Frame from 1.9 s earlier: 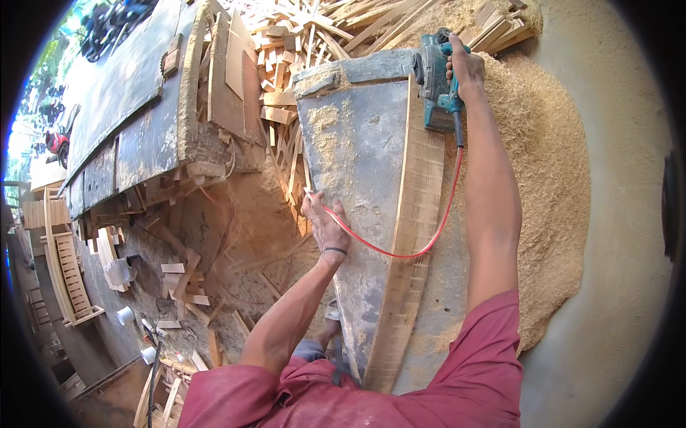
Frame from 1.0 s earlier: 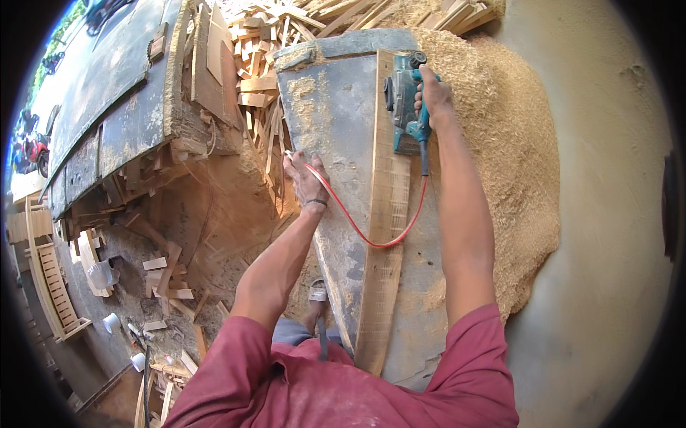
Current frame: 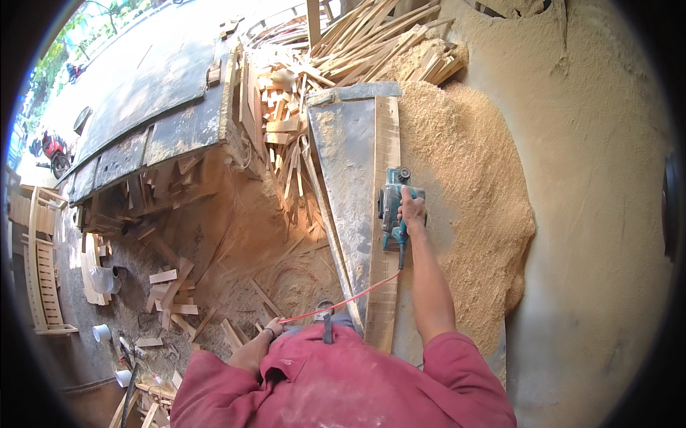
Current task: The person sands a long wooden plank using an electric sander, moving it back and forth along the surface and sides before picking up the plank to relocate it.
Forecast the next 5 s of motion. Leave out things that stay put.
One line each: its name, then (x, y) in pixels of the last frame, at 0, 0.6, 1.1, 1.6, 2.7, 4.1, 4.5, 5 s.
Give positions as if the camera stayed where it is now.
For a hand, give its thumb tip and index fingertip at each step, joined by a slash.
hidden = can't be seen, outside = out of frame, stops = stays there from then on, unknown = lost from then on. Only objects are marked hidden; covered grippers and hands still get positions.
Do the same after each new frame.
teal electric planer: (398, 209) (385, 253) (394, 302) (386, 368) (370, 386) (378, 323) (380, 289) (381, 247)
red power cord: (343, 303) (329, 319) (332, 344) (318, 372) (313, 372) (324, 361) (333, 368) (336, 346)
left hand: (285, 319)/(286, 321) (264, 301)/(268, 308) (276, 312)/(277, 315) (277, 350)/(277, 354) (279, 367)/(277, 369) (279, 345)/(278, 348) (278, 333)/(278, 337) (278, 299)/(279, 301)
right hand: (403, 187)/(402, 203) (393, 235)/(391, 250) (402, 291)/(399, 301) (390, 368)/(387, 376) (366, 393)/(367, 393) (376, 327)/(376, 331) (378, 289)/(377, 295) (379, 240)/(379, 249)

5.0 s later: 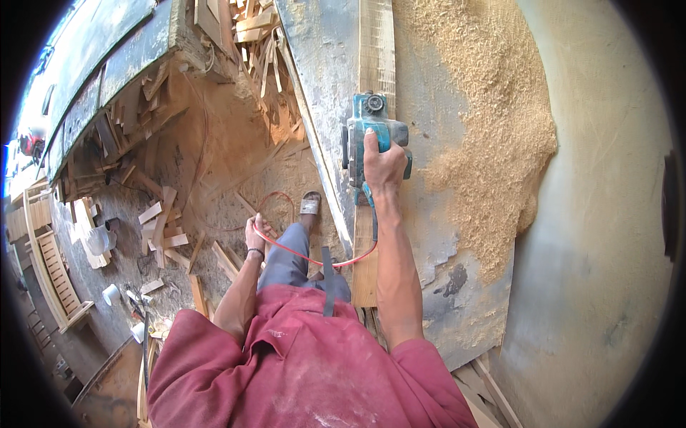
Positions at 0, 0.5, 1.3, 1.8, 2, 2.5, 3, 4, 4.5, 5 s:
teal electric planer: (373, 142) (377, 81) (373, 5) outside outside outside outside (395, 14) (381, 77) (377, 178)
red power cord: (327, 264) (329, 185) (348, 134) (362, 112) (363, 106) (366, 94) (369, 83) (364, 135) (338, 202) (326, 248)
left hand: (258, 213)/(261, 216) (283, 80)/(282, 86) (297, 55)/(286, 64) (299, 55)/(288, 64) (298, 57)/(287, 65) (297, 61)/(287, 67) (302, 62)/(289, 66) (304, 53)/(297, 61) (267, 168)/(278, 175) (256, 203)/(265, 209)
right hand: (369, 131)/(371, 145) (373, 63)/(376, 83) outside/(370, 8) outside outside outside outside outside/(387, 5) (386, 59)/(389, 81) (379, 163)/(381, 183)

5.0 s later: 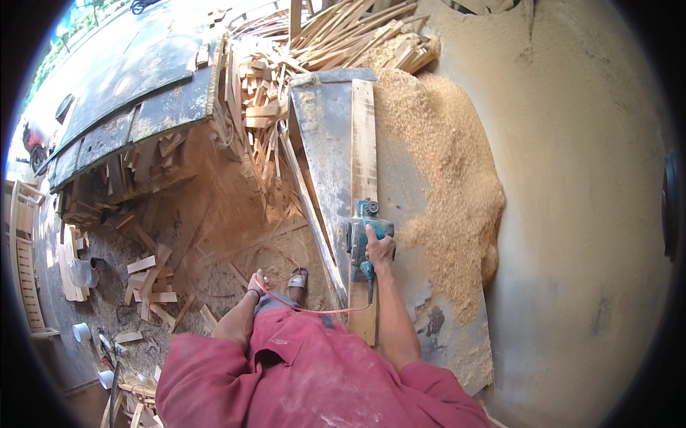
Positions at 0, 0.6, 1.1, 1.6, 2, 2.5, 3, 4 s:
teal electric planer: (368, 238) (362, 339) (356, 344) (359, 300) (362, 257) (361, 199) (361, 157) (362, 101)
red power cord: (318, 311) (308, 364) (300, 367) (309, 365) (312, 348) (325, 305) (331, 266) (343, 211)
left hand: (259, 267)/(265, 274) (260, 325)/(265, 327) (260, 331)/(264, 335) (258, 324)/(266, 329) (257, 314)/(266, 319) (269, 308)/(269, 311) (282, 302)/(280, 300) (299, 168)/(295, 169)
right hand: (369, 226)/(370, 242) (356, 343)/(358, 347) (350, 348)/(353, 352) (353, 300)/(358, 305) (357, 249)/(360, 257) (359, 185)/(358, 199) (359, 137)/(361, 151) (360, 79)/(363, 92)

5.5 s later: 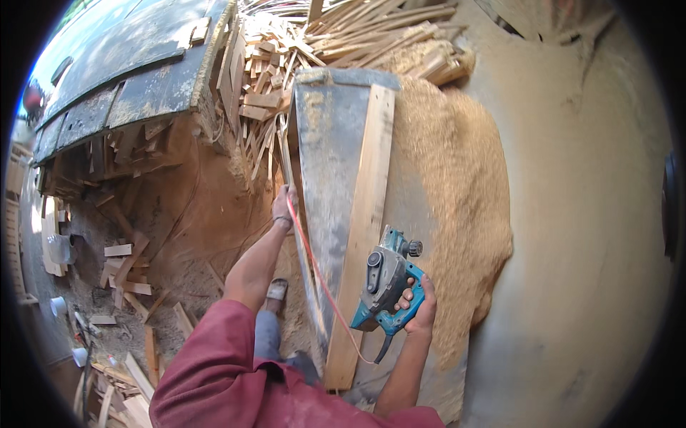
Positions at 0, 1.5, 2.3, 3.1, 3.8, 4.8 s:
teal electric planer: (389, 281) (346, 397) (353, 373) (363, 313) (374, 256) (384, 153)
red power cord: (326, 291) (285, 387) (286, 384) (298, 377) (297, 342) (327, 256)
left hand: (281, 186)/(285, 191) (229, 361)/(232, 364) (228, 355)/(231, 358) (233, 348)/(236, 351) (232, 278)/(234, 276) (295, 157)/(282, 158)
right hand: (421, 271)/(410, 277) (342, 407)/(341, 409) (350, 381)/(349, 383) (364, 307)/(360, 319) (377, 238)/(375, 256) (386, 133)/(386, 150)

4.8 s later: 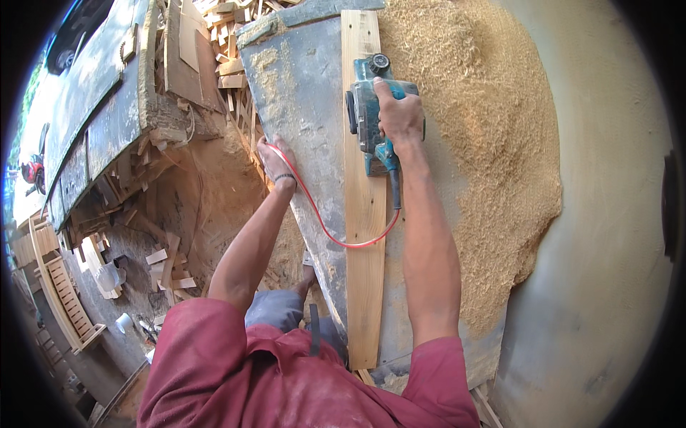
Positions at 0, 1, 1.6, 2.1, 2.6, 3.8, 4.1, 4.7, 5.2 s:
teal electric planer: (379, 111) (369, 28) (367, 7) (408, 204) (402, 365) (368, 378) (373, 372) (374, 360) (371, 334)
red power cord: (338, 242) (358, 201) (355, 171) (343, 199) (289, 319) (315, 362) (317, 362) (326, 364) (326, 361)
left hand: (275, 136)/(264, 139) (280, 145)/(265, 146) (285, 146)/(265, 144) (288, 133)/(272, 135) (269, 284)/(268, 283) (272, 340)/(274, 334) (273, 342)/(277, 338) (276, 338)/(278, 333) (276, 334)/(279, 329)
right hand: (376, 82)/(382, 107) outside/(373, 19) outside (460, 197)/(443, 203) (433, 366)/(422, 366) (363, 388)/(366, 384) (368, 381)/(369, 378) (370, 369)/(371, 365) (368, 339)/(370, 335)

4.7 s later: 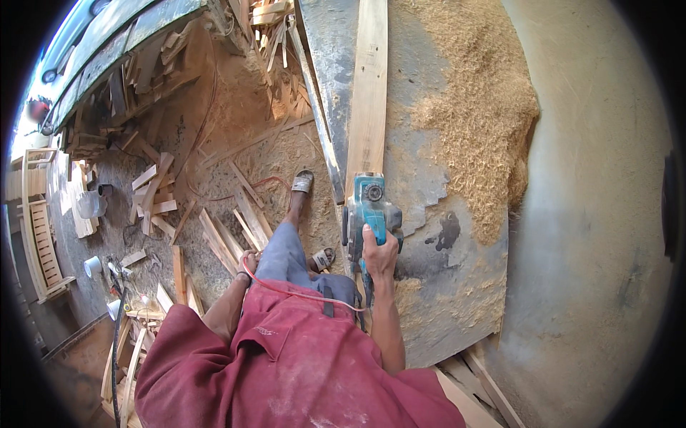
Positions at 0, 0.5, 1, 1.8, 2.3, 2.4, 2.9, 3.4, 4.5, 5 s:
teal electric planer: (371, 219) (370, 163) (374, 104) (378, 6) outside outside outside (390, 10) (375, 283) (356, 265)
red power cord: (303, 296) (304, 287) (312, 249) (337, 108) (358, 74) (360, 69) (360, 50) (337, 79) (301, 280) (313, 272)
left hand: (250, 252)/(254, 250) (253, 242)/(257, 240) (254, 193)/(258, 195) (304, 27)/(294, 34) (311, 33)/(299, 37) (310, 33)/(298, 37) (312, 34)/(299, 37) (315, 30)/(297, 34) (254, 263)/(252, 264) (257, 259)/(257, 261)
right hand: (366, 227)/(366, 236) (368, 161)/(368, 173) (375, 91)/(375, 109) outside/(377, 3) outside outside outside outside/(412, 8) (374, 287)/(372, 294) (345, 275)/(352, 280)

